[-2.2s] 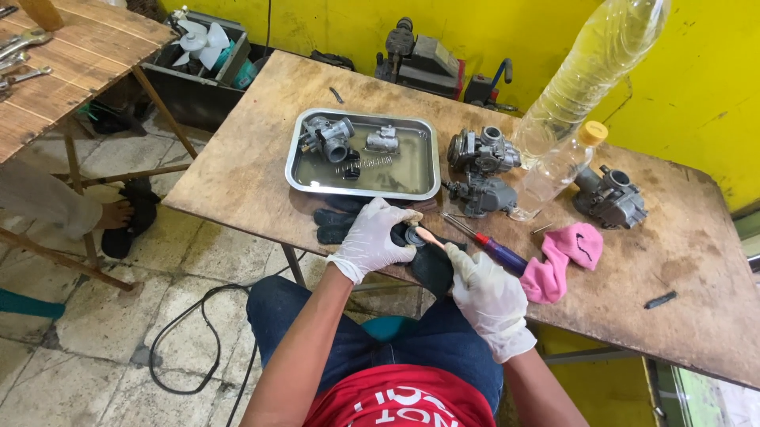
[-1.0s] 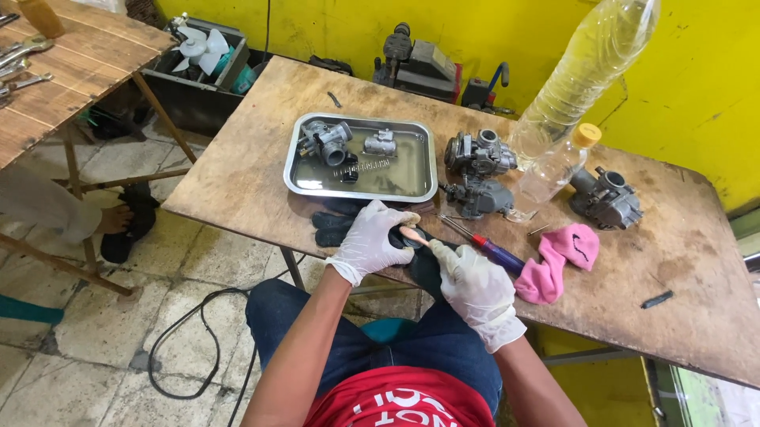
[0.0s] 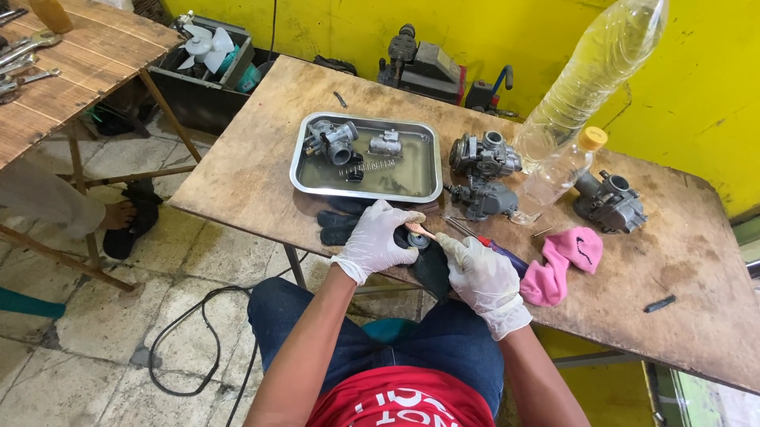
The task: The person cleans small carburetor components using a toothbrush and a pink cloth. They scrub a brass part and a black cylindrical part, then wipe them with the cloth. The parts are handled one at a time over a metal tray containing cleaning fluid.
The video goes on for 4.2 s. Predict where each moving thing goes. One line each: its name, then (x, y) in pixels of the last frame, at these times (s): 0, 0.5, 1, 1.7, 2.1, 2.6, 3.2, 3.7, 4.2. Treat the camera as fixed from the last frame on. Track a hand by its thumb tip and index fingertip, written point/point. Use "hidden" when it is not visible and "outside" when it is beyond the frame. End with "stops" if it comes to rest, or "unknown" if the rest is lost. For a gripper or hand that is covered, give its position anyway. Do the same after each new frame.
pale pink toothbrush: (427, 234) (445, 252) (426, 233) (435, 237) (433, 237) (432, 238) (435, 237) (439, 235) (467, 251)
right hand: (452, 253)/(444, 246) (466, 281)/(466, 274) (451, 252)/(444, 248) (462, 256)/(450, 252) (464, 256)/(449, 248) (467, 259)/(446, 245) (464, 253)/(450, 248) (453, 250)/(454, 245) (430, 245)/(421, 237)

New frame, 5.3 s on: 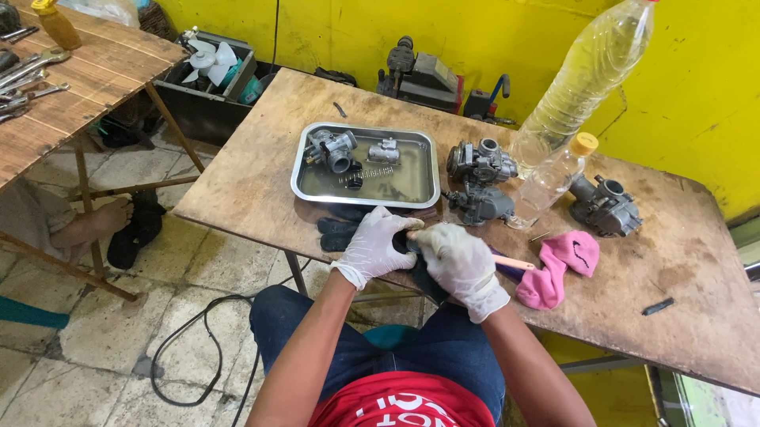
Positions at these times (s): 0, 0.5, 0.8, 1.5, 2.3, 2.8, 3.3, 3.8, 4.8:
pale pink toothbrush: (469, 250) (474, 248) (474, 247) (475, 246) (479, 262) (471, 254) (483, 268) (501, 284) (489, 272)
right hand: (425, 243)/(420, 243) (425, 240)/(422, 234) (427, 239)/(426, 233) (426, 241)/(428, 244) (432, 244)/(429, 240) (428, 244)/(420, 247) (434, 254)/(434, 250) (458, 268)/(447, 261) (452, 256)/(438, 247)

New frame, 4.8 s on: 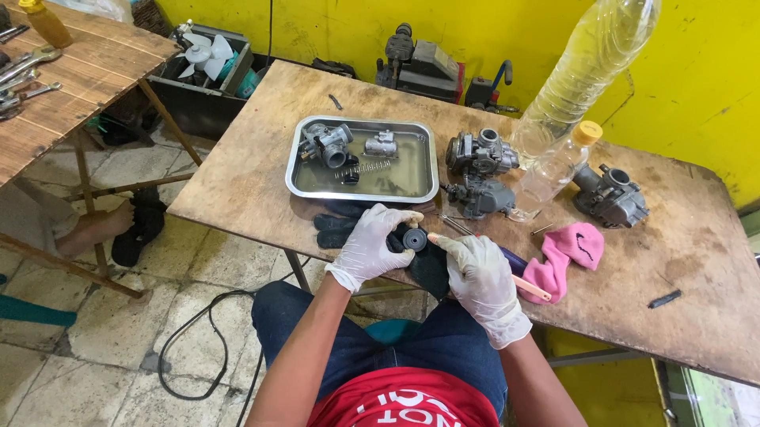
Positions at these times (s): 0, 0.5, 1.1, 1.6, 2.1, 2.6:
pale pink toothbrush: (489, 267) (483, 280) (485, 277) (488, 278) (479, 271) (473, 270)
left hand: (412, 257)/(420, 218) (411, 256)/(417, 222) (413, 256)/(420, 224) (420, 250)/(421, 231) (420, 237)/(420, 231) (416, 245)/(419, 232)
right hand: (451, 251)/(437, 242) (440, 269)/(426, 261) (443, 264)/(431, 255) (448, 258)/(439, 247) (442, 251)/(433, 240) (441, 247)/(431, 240)

